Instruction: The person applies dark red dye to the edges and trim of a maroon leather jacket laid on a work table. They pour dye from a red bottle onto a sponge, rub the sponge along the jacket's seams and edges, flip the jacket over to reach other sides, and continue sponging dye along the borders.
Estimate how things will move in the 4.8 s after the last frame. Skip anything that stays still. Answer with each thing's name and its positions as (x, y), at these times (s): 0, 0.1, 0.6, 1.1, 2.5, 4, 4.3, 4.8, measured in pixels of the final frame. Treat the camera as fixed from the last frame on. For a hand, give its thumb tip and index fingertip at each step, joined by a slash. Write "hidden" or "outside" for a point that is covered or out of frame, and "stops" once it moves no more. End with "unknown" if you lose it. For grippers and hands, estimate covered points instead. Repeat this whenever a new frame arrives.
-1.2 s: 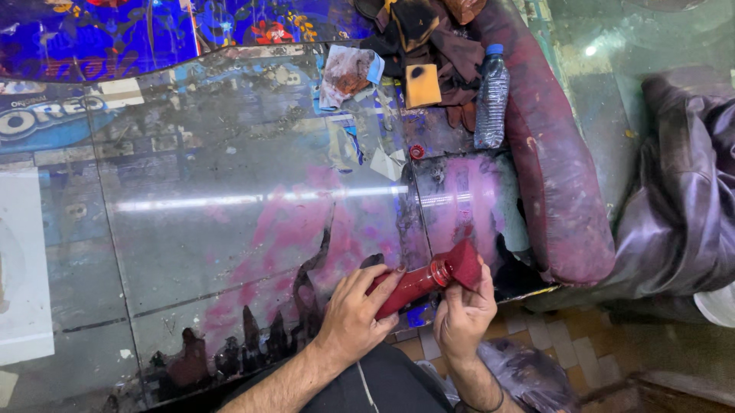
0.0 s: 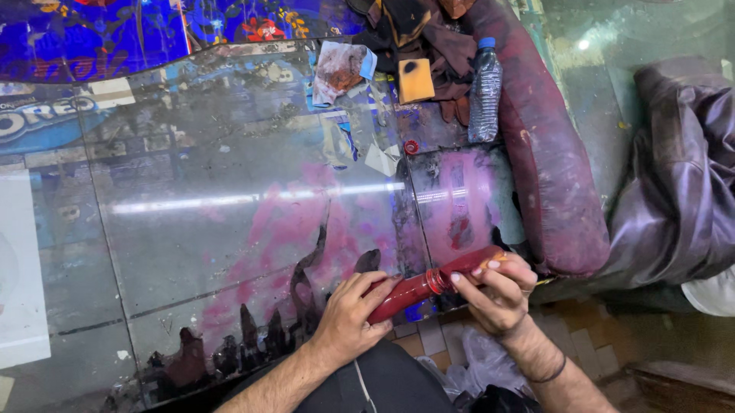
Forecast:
red dye bottle: (405, 295) (405, 296) (402, 278) (403, 280) (395, 303) (365, 312) (376, 321) (375, 313)
red-stained yellow sponge: (473, 264) (475, 262) (478, 248) (466, 248) (465, 295) (447, 295) (440, 293) (447, 292)
left hand: (389, 325)/(393, 281) (390, 326)/(394, 281) (388, 309)/(390, 261) (389, 311)/(391, 264) (377, 335)/(386, 286) (350, 345)/(354, 292) (359, 354)/(368, 303) (357, 347)/(362, 293)
right hand: (466, 281)/(454, 279) (466, 275)/(454, 282) (494, 258)/(480, 245) (458, 261)/(447, 259) (459, 300)/(461, 277) (446, 311)/(456, 283) (441, 321)/(452, 290) (441, 315)/(455, 289)

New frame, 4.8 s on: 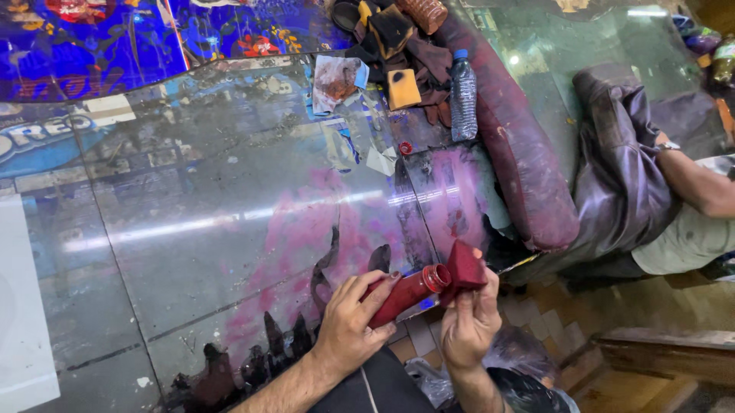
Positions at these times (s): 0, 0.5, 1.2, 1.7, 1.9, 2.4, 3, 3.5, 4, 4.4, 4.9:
red dye bottle: (405, 295) (407, 297) (405, 297) (409, 302) (410, 306) (412, 307) (409, 318) (406, 312) (402, 298) (407, 299) (409, 295)
red-stained yellow sponge: (464, 268) (463, 264) (473, 263) (468, 274) (475, 273) (495, 277) (479, 275) (478, 274) (465, 272) (483, 283) (437, 271)
left hand: (391, 330)/(394, 277) (390, 332)/(395, 279) (389, 331)/(394, 281) (393, 336)/(399, 284) (394, 338)/(401, 289) (391, 340)/(400, 290) (389, 346)/(399, 301) (392, 341)/(397, 292) (391, 332)/(394, 281) (391, 334)/(397, 284) (400, 321)/(403, 276)
right hand: (462, 289)/(471, 264) (466, 284)/(466, 272) (488, 276)/(475, 271) (476, 284)/(468, 276) (460, 294)/(462, 288) (500, 281)/(505, 282) (482, 311)/(470, 301) (472, 293)/(460, 288) (466, 284)/(460, 278) (483, 298)/(500, 280) (459, 288)/(455, 270)

